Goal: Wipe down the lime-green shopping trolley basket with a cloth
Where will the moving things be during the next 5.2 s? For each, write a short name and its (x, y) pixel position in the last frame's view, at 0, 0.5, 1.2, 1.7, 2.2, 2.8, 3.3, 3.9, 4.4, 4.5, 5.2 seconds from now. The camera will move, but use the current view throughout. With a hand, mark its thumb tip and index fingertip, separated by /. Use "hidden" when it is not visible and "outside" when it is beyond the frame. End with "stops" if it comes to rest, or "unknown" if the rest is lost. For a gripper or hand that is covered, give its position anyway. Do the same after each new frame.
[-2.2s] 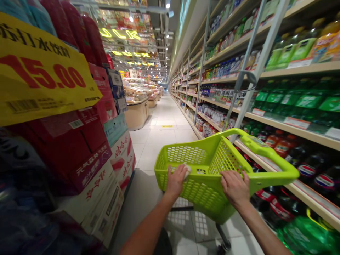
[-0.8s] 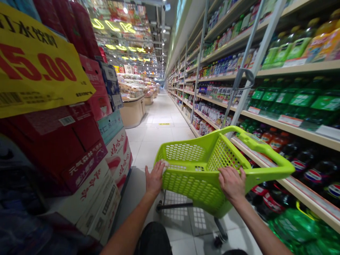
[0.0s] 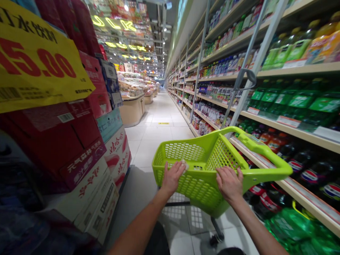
lime-green shopping trolley: (208, 174) (213, 171) (203, 165) (203, 167) (207, 169) (210, 168) (201, 167) (201, 165) (198, 165) (199, 165) (196, 162)
small whitish cloth: (184, 165) (165, 168) (170, 194) (170, 194) (173, 195) (189, 185) (190, 184) (190, 185) (180, 176) (174, 172) (174, 171)
left hand: (175, 173)/(184, 167) (161, 173)/(167, 167) (165, 207)/(174, 202) (164, 205)/(174, 198) (166, 200)/(175, 193) (189, 194)/(193, 186) (186, 192)/(193, 186) (182, 188)/(190, 183) (175, 182)/(182, 177) (170, 180)/(177, 173) (169, 177)/(175, 170)
right hand: (218, 173)/(216, 169) (220, 171)/(219, 167) (204, 173)/(204, 168) (204, 173)/(204, 169) (209, 174)/(209, 171) (213, 171)/(211, 167) (208, 182)/(205, 176) (213, 183)/(210, 173) (214, 182)/(210, 173) (214, 182)/(210, 173) (213, 179)/(209, 170)

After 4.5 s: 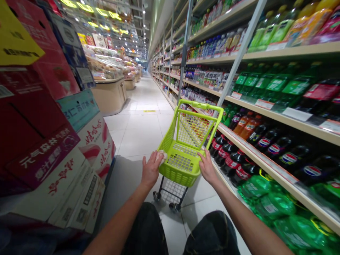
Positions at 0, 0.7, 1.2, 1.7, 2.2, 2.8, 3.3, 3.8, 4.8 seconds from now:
lime-green shopping trolley: (187, 147) (184, 145) (184, 144) (185, 145) (183, 145) (183, 145) (186, 145) (182, 143) (181, 143)
small whitish cloth: (161, 157) (162, 155) (170, 160) (166, 157) (175, 162) (179, 164) (170, 160) stops
left hand: (158, 164)/(165, 157) (157, 161)/(163, 155) (164, 167)/(170, 158) (159, 165)/(163, 154) (167, 166)/(174, 160) (169, 166)/(175, 160) (165, 165)/(170, 157) unknown
right hand: (200, 161)/(197, 154) (199, 159)/(196, 152) (199, 158)/(196, 151) (198, 158)/(196, 151) (197, 158)/(195, 151) (199, 158)/(195, 150) (202, 156)/(199, 150) (197, 155)/(195, 148) (195, 154)/(194, 148)

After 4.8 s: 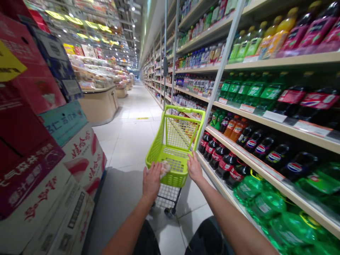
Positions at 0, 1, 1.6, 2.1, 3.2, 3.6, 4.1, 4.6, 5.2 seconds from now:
lime-green shopping trolley: (174, 150) (172, 149) (173, 149) (178, 150) (180, 149) stops
small whitish cloth: (164, 168) (181, 167) (179, 169) (196, 164) (181, 175) (181, 189) (176, 194) (176, 163) (201, 161)
right hand: (189, 160)/(187, 154) (178, 177)/(177, 167) (181, 174)/(181, 168) (198, 173)/(193, 162) (183, 174)/(180, 171) (185, 186)/(182, 181) (182, 210)/(174, 188) (183, 173)/(173, 164) (205, 172)/(197, 162)

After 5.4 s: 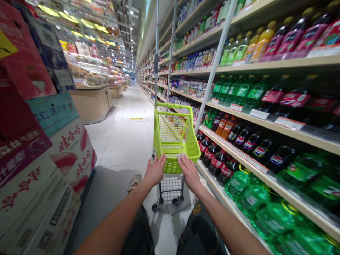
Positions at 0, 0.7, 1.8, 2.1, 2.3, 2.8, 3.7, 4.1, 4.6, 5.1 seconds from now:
small whitish cloth: (181, 157) (196, 159) (167, 167) (167, 179) (174, 161) (175, 171) (181, 178) (187, 184) (192, 165) (182, 160)
left hand: (160, 168)/(167, 158) (158, 170)/(165, 158) (160, 170)/(163, 155) (161, 167)/(165, 156) (163, 167)/(168, 157) (165, 170)/(170, 160) (167, 171)/(171, 162) (166, 171)/(170, 162) (163, 171)/(170, 161) (156, 171)/(164, 158)
right hand: (191, 167)/(183, 159) (200, 176)/(194, 162) (173, 182)/(164, 171) (176, 186)/(166, 178) (181, 178)/(174, 167) (183, 185)/(174, 174) (189, 184)/(180, 177) (195, 187)/(185, 177) (199, 180)/(192, 167) (189, 178)/(182, 166)

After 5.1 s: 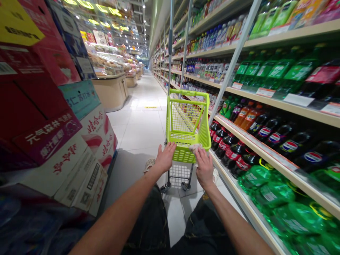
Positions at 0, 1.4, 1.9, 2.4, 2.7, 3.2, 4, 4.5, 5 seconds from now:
small whitish cloth: (195, 148) (192, 161) (203, 147) (205, 156) (206, 148) (186, 160) (180, 161) (172, 148) (179, 145)
left hand: (169, 156)/(177, 145) (174, 156)/(182, 147) (177, 153)/(183, 147) (174, 155)/(181, 148) (173, 155)/(181, 147) (168, 155)/(176, 146) (168, 154)/(176, 144) (164, 151)/(168, 140) (169, 150)/(173, 140)
right hand: (201, 166)/(195, 154) (199, 171)/(190, 161) (208, 165)/(203, 152) (212, 168)/(204, 156) (212, 166)/(206, 153) (193, 168)/(184, 158) (185, 168)/(176, 160) (177, 163)/(169, 154) (184, 156)/(176, 148)

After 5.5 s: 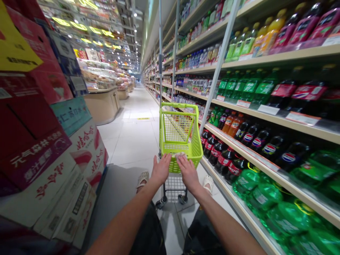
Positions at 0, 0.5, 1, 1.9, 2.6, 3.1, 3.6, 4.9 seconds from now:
lime-green shopping trolley: (180, 142) (180, 142) (179, 142) (179, 143) (179, 142) (180, 142) (179, 143) (173, 136)
small whitish cloth: (180, 156) (186, 156) (196, 153) (195, 152) (165, 154) (183, 153) (201, 153) (191, 150)
left hand: (164, 165)/(173, 155) (166, 166)/(174, 157) (166, 166)/(172, 158) (161, 168)/(169, 158) (153, 170)/(160, 161) (160, 166)/(167, 156) (166, 165)/(172, 157) (166, 164)/(172, 154)
right hand: (187, 168)/(178, 161) (193, 168)/(186, 160) (199, 165)/(192, 157) (197, 165)/(191, 155) (168, 166)/(160, 160) (188, 166)/(180, 157) (203, 165)/(197, 155) (196, 163)/(188, 151)

